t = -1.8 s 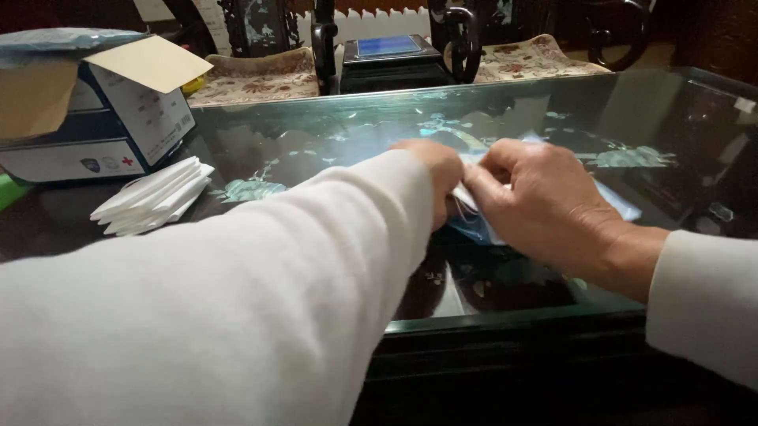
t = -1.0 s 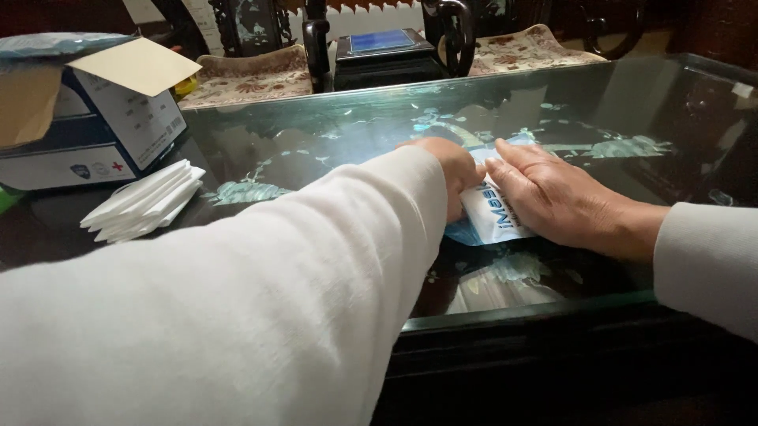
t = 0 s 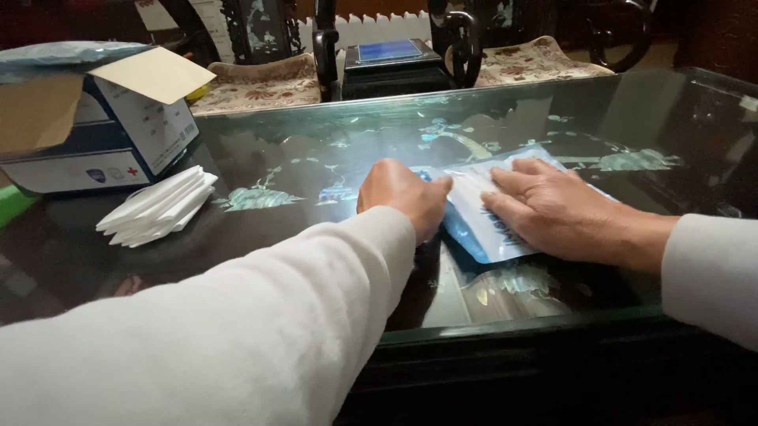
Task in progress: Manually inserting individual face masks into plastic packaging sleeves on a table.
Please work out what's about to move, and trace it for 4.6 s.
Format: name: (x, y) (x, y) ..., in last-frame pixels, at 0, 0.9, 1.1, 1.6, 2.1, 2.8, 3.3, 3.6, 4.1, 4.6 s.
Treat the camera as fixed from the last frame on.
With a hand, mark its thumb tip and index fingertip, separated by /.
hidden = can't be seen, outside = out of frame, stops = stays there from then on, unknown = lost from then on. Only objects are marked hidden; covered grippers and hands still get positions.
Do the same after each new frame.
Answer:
blue and white plastic mask sleeve: (521, 204) (623, 168) (624, 168) (627, 169) (626, 169) (631, 154) (631, 154) (631, 154) (631, 154) (602, 166)
white folded face mask: (149, 195) (149, 195) (156, 193) (153, 176) (331, 101) (434, 57) (451, 157) (446, 136) (447, 176) (449, 179)
left hand: (453, 188)/(416, 201) (114, 156)/(114, 166) (149, 217)/(112, 226) (151, 196)/(108, 196) (310, 94)/(278, 89) (383, 61)/(383, 69) (434, 175)/(444, 186) (437, 178)/(446, 185) (377, 134)/(430, 169) (441, 179)/(442, 173)
right hand: (484, 190)/(484, 170) (605, 158)/(614, 146) (606, 159)/(610, 148) (606, 159)/(614, 147) (604, 159)/(614, 146) (573, 54)/(547, 94) (463, 171)/(466, 174) (460, 167)/(464, 163) (466, 170)/(463, 168) (562, 157)/(599, 151)

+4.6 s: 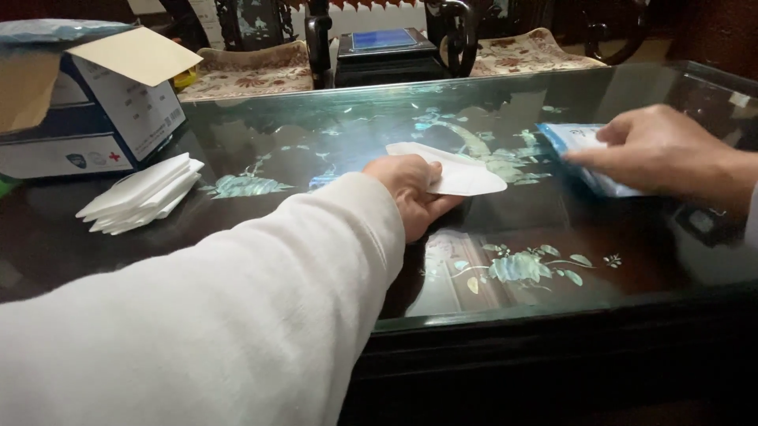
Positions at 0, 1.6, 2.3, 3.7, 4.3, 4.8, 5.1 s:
blue and white plastic mask sleeve: (610, 157) (538, 193) (541, 199) (616, 165) (613, 165) (626, 130) (626, 130)
white folded face mask: (448, 170) (493, 174) hidden hidden hidden hidden hidden
white folded face mask: (134, 186) (134, 186) (134, 186) (139, 182) (358, 106) (417, 145) (422, 150)
left hand: (440, 171)/(441, 165) (470, 201)/(468, 199) (464, 186)/(458, 188) (153, 203)/(86, 186) (332, 114)/(328, 137) (385, 161)/(391, 162) (393, 148)/(388, 165)
right hand: (564, 149)/(600, 144) (502, 163)/(508, 142) (496, 176)/(491, 160) (600, 157)/(629, 186) (597, 157)/(613, 152) (496, 89)/(483, 117) (437, 162)/(437, 163)

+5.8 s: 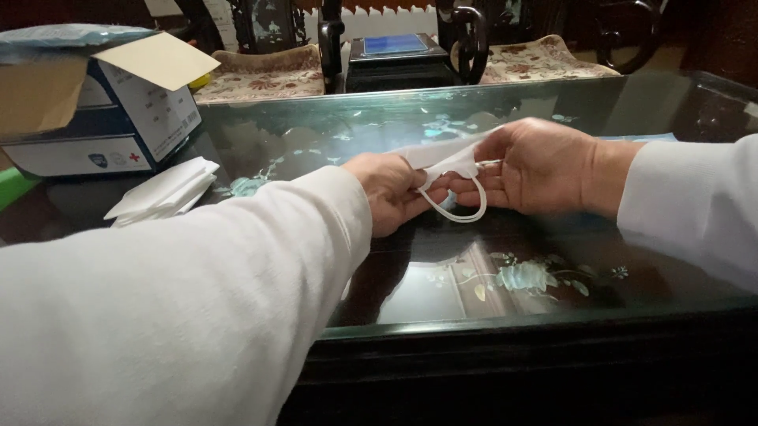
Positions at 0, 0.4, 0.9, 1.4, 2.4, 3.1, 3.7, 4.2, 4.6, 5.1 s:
blue and white plastic mask sleeve: (640, 140) (640, 140) (640, 140) (625, 169) (566, 187) (543, 196) (546, 203) (542, 191) (620, 169) (624, 170)
white folded face mask: (444, 155) (440, 161) (437, 172) (440, 171) (480, 183) (488, 197) hidden hidden hidden hidden
left hand: (423, 170)/(422, 176) (382, 121)/(412, 169) (428, 168)/(432, 169) (428, 167)/(432, 167) (459, 192)/(467, 186) (495, 190)/(493, 183) (481, 210)/(483, 199) (422, 184)/(417, 177) (420, 182)/(418, 177) (225, 150)/(215, 149)
right hand: (468, 150)/(457, 163) (452, 162)/(452, 161) (575, 135)/(599, 121) (558, 172)/(586, 182) (493, 167)/(501, 196) (512, 163)/(507, 199) (509, 170)/(498, 150) (518, 179)/(516, 171) (606, 159)/(602, 166) (608, 161)/(611, 154)

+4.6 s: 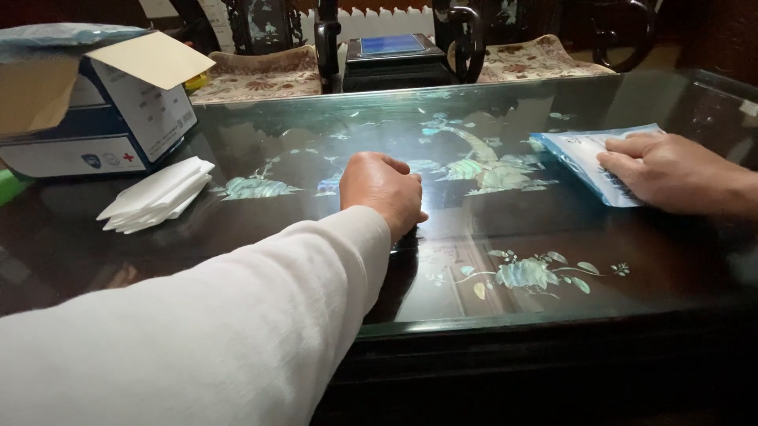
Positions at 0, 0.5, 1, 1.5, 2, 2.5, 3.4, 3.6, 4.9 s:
blue and white plastic mask sleeve: (616, 166) (619, 167) (616, 167) (615, 167) (616, 166) (618, 133) (618, 133) (618, 133) (609, 164)
white folded face mask: (152, 188) (157, 187) (162, 186) (146, 168) (411, 131) (425, 138) (429, 135) (429, 127) (436, 169)
left hand: (415, 180)/(413, 175) (219, 150)/(208, 148) (165, 204)/(107, 219) (140, 198)/(109, 205) (385, 145)/(381, 146) (398, 158)/(405, 158) (425, 172)/(429, 176) (422, 174)/(428, 174) (424, 164)/(431, 162)
right hand: (601, 156)/(598, 163) (603, 158)/(606, 151) (603, 158)/(606, 153) (602, 158)/(605, 152) (600, 157)/(605, 150) (549, 95)/(552, 95) (446, 165)/(446, 165) (448, 162)/(448, 159) (563, 172)/(588, 164)

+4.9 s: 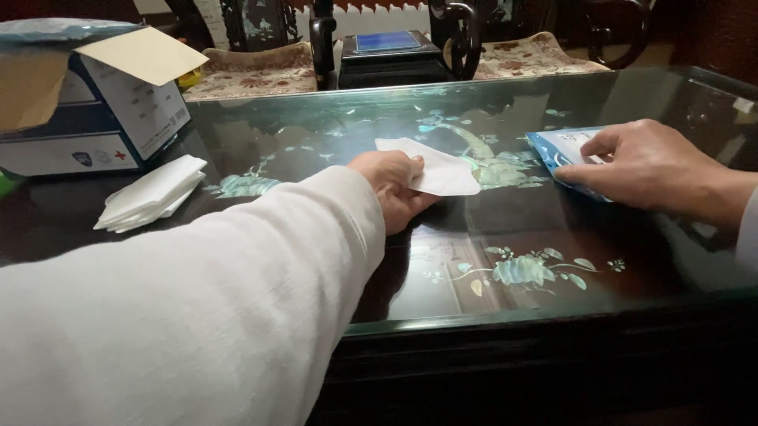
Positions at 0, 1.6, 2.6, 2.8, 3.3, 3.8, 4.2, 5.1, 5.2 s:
blue and white plastic mask sleeve: (604, 162) (546, 175) (519, 182) (521, 182) (521, 181) (515, 174) (651, 156) stops
white folded face mask: (431, 168) (479, 175) (466, 172) hidden hidden hidden hidden hidden hidden
left hand: (420, 162)/(427, 160) (445, 189)/(439, 188) (459, 182)/(461, 173) (464, 183)/(457, 183) (440, 168)/(431, 161) (383, 176)/(375, 167) (380, 179)/(381, 169) (161, 204)/(97, 217) (164, 205)/(98, 216)
right hand: (558, 170)/(584, 162) (500, 169)/(495, 192) (486, 149)/(476, 144) (484, 150)/(477, 139) (473, 161)/(468, 142) (496, 167)/(503, 172) (631, 149)/(630, 159) stops

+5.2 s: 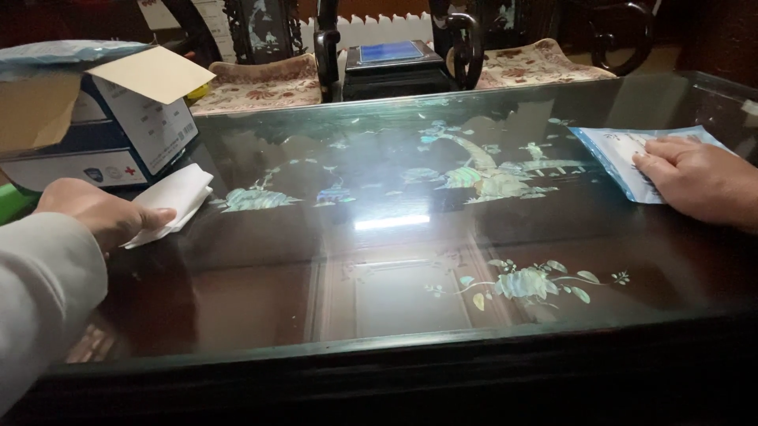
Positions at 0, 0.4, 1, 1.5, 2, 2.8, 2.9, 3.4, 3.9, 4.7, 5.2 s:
blue and white plastic mask sleeve: (656, 163) (658, 164) (653, 163) (635, 142) (635, 142) (635, 142) (635, 142) (635, 142) (632, 156) (543, 169) (500, 191)
white folded face mask: (167, 201) (170, 189) (363, 114) (422, 148) (427, 154) (440, 165) (438, 170) (432, 173) (434, 172) (476, 177) (450, 190)
left hand: (178, 216)/(115, 227) (178, 213)/(135, 209) (344, 123)/(333, 135) (398, 170)/(401, 160) (422, 157)/(420, 167) (427, 175)/(420, 172) (407, 164)/(417, 169) (420, 162)/(434, 165) (427, 165)/(436, 177) (469, 177)/(474, 177) (454, 172)/(442, 163)
right hand: (638, 155)/(640, 162) (637, 155)/(642, 175) (635, 152)/(639, 161) (615, 124)/(635, 110) (446, 168)/(444, 172) (459, 168)/(446, 170) (460, 168)/(448, 164) (459, 166)/(460, 155) (586, 159)/(626, 155) (532, 151)/(527, 171) (456, 165)/(468, 187)

